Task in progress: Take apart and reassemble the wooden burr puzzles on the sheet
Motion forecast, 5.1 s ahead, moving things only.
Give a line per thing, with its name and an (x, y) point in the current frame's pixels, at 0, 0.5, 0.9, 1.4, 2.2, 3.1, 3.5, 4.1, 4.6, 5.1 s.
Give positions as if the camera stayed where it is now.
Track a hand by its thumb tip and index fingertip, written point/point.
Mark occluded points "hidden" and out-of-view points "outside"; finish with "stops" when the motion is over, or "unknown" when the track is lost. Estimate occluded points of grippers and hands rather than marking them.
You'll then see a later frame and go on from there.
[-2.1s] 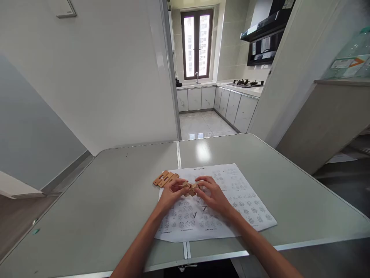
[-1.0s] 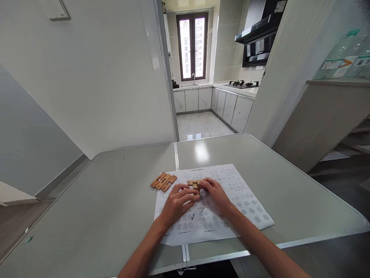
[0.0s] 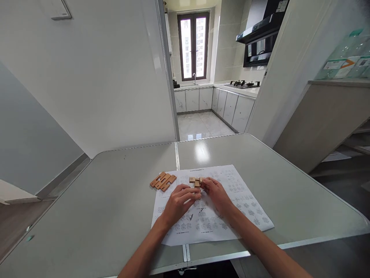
light wooden burr puzzle pieces: (196, 184) (195, 184) (195, 184) (195, 184) (194, 188) (195, 191) (196, 192) (194, 192) (184, 188) (172, 186)
left hand: (197, 199)/(201, 198) (198, 199)/(201, 199) (198, 199)/(200, 198) (198, 199)/(200, 199) (200, 201)/(203, 202) (189, 188)/(189, 183) (190, 188)/(189, 183) (197, 198)/(192, 183) (187, 192)/(187, 181) (187, 195)/(194, 192)
right hand: (203, 178)/(202, 185) (202, 179)/(205, 187) (200, 182)/(197, 180) (201, 181)/(199, 183) (201, 181)/(201, 185) (209, 174)/(209, 185) (201, 181)/(206, 192) (201, 183)/(200, 184) (196, 192)/(192, 191) (197, 191)/(194, 195)

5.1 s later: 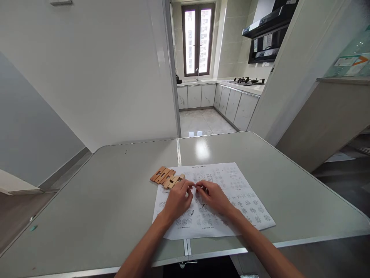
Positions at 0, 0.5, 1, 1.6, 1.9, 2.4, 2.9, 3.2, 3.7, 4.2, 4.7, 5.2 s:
left hand: (189, 191)/(195, 188) (191, 198)/(198, 201) (191, 198)/(198, 201) (191, 198)/(198, 202) (191, 198)/(198, 202) (191, 198)/(198, 202) (191, 198)/(198, 202) (191, 198)/(198, 202) (182, 186)/(187, 189) (163, 177)/(159, 172) stops

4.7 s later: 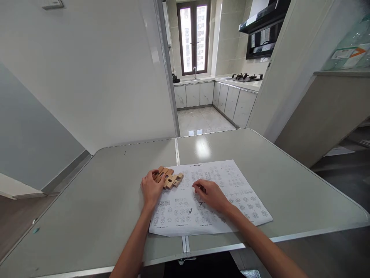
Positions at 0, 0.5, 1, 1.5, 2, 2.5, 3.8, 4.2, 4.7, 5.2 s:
brown wooden slat with side cutout: (168, 175) (168, 175) (168, 175) (165, 172) (165, 171) (166, 172) (163, 174) (167, 171) (201, 189) hidden
left hand: (163, 175)/(159, 172) (164, 176)/(159, 172) (164, 176)/(158, 173) (162, 175)/(159, 169) (165, 176)/(160, 171) (162, 176)/(160, 172) (161, 172)/(159, 168) (164, 176)/(161, 169) (196, 195)/(197, 186) (202, 196)/(206, 195)
right hand: (196, 186)/(193, 190) (195, 187)/(193, 190) (196, 187)/(192, 190) (197, 187)/(193, 190) (196, 187)/(193, 190) (196, 187)/(193, 190) (197, 187)/(193, 190) (196, 187)/(193, 190) (209, 171)/(205, 174) (207, 172)/(203, 175)

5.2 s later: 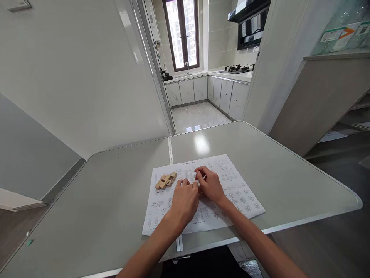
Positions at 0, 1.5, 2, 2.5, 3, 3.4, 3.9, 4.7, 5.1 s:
brown notched wooden slat: hidden (182, 194) (180, 202) (177, 201) (176, 200) (176, 201) (176, 200) (181, 200) (181, 199)
brown slotted wooden slat: hidden (192, 194) (192, 194) (192, 194) (188, 196) (204, 196) (192, 203) (188, 212) (189, 210)
left hand: (195, 196)/(198, 194) (181, 196)/(184, 204) (180, 209)/(182, 205) (178, 210)/(179, 204) (175, 209)/(178, 202) (175, 209)/(177, 202) (176, 210)/(178, 202) (179, 210)/(181, 202) (179, 211)/(181, 201)
right hand: (197, 171)/(195, 174) (205, 195)/(203, 187) (194, 205)/(201, 189) (193, 209)/(198, 189) (184, 203)/(189, 186) (197, 199)/(204, 184) (199, 201)/(196, 202) (200, 217)/(196, 222) (201, 216)/(197, 218)

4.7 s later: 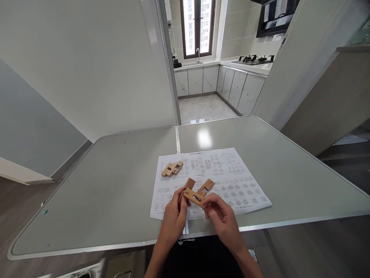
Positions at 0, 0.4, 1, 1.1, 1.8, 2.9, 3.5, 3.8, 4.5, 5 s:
brown slotted wooden slat: (195, 198) (196, 196) (197, 194) (198, 194) (199, 195) (196, 193) (207, 185) (206, 185) (207, 185) (208, 181)
brown wooden slat with side cutout: (205, 188) (205, 188) (205, 188) (205, 188) (205, 188) (205, 188) (205, 188) (205, 188) (200, 189) (196, 190)
left hand: (185, 196)/(187, 189) (186, 196)/(187, 188) (188, 197)/(188, 187) (188, 197)/(190, 185) (188, 197)/(189, 184) (183, 194)/(181, 181) (188, 199)/(189, 183) (196, 198)/(196, 186) (200, 192)/(202, 189) (187, 197)/(192, 197)
right hand: (207, 203)/(203, 208) (209, 202)/(204, 204) (206, 199)/(203, 198) (205, 199)/(201, 197) (204, 199)/(200, 197) (208, 196)/(205, 197) (219, 193)/(216, 190) (219, 193)/(216, 190) (219, 193)/(216, 190) (215, 193)/(214, 184)

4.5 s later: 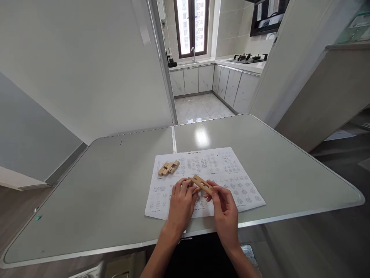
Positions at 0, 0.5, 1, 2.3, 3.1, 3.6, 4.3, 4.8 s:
brown notched wooden slat: (187, 186) (186, 187) (185, 189) stops
brown slotted wooden slat: (202, 185) (204, 181) (197, 185) (194, 188) (194, 187) stops
brown wooden slat with side cutout: (196, 188) (191, 190) (190, 193) stops
left hand: (196, 191)/(199, 189) (183, 197)/(188, 197) (183, 198)/(189, 201) (182, 199)/(187, 203) (182, 197)/(186, 204) (181, 197)/(186, 204) (180, 196)/(186, 198) (180, 195)/(186, 199)
right hand: (215, 192)/(211, 189) (211, 192)/(209, 183) (203, 195)/(201, 188) (200, 201)/(196, 193) (199, 204)/(195, 190) (199, 201)/(194, 188) stops

